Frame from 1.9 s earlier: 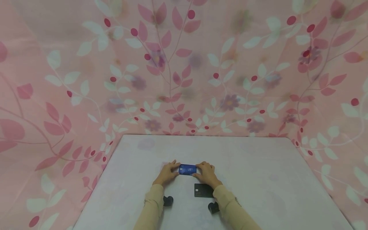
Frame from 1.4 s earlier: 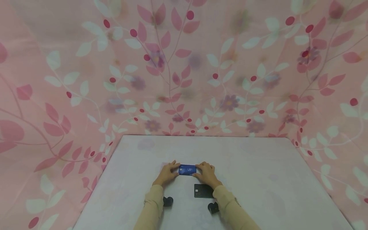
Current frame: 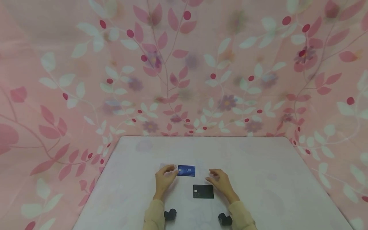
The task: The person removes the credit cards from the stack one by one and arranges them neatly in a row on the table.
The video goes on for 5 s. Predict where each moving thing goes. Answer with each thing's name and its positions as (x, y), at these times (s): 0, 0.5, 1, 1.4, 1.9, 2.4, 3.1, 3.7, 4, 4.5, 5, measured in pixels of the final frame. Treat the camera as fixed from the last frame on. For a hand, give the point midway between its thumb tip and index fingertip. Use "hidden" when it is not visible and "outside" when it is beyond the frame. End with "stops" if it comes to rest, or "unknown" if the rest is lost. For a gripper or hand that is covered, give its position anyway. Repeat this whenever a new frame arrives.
black card: (204, 192) (204, 192) (204, 192) (204, 192) (204, 191) (203, 191) (204, 191) (203, 191) (203, 191) (204, 187) (208, 178)
left hand: (175, 170) (188, 183) (193, 190) (195, 195) (196, 193) (196, 192) (196, 192) (196, 192) (196, 192) (196, 188) (201, 180)
right hand: (207, 176) (208, 185) (206, 193) (207, 194) (207, 194) (208, 194) (208, 193) (208, 194) (207, 193) (209, 189) (213, 181)

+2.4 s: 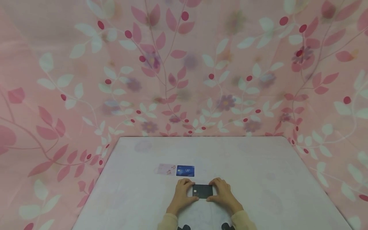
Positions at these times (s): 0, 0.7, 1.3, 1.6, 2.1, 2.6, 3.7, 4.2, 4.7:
black card: (202, 191) (203, 191) (202, 191) (202, 191) (203, 187) (207, 178) (208, 171) stops
left hand: (195, 192) (195, 192) (195, 192) (195, 192) (195, 188) (200, 180) (202, 172) stops
right hand: (207, 194) (207, 193) (207, 194) (206, 193) (208, 189) (212, 181) (213, 172) stops

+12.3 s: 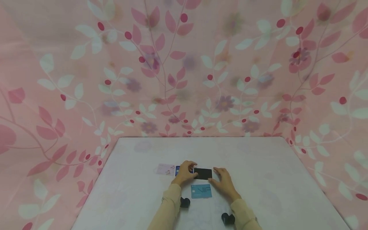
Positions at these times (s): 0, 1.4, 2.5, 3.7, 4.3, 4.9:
left hand: (196, 170) (193, 190) (195, 192) stops
right hand: (210, 175) (205, 194) stops

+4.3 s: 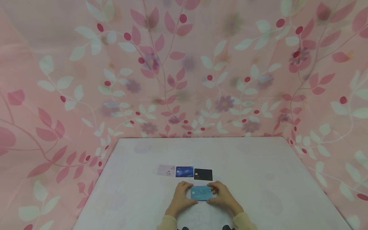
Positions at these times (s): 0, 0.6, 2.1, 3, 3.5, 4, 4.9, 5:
teal VIP card: (201, 193) (201, 193) (222, 179) (226, 174) stops
left hand: (195, 195) (195, 195) (215, 181) (219, 175) stops
right hand: (206, 195) (207, 194) (228, 181) (231, 176) stops

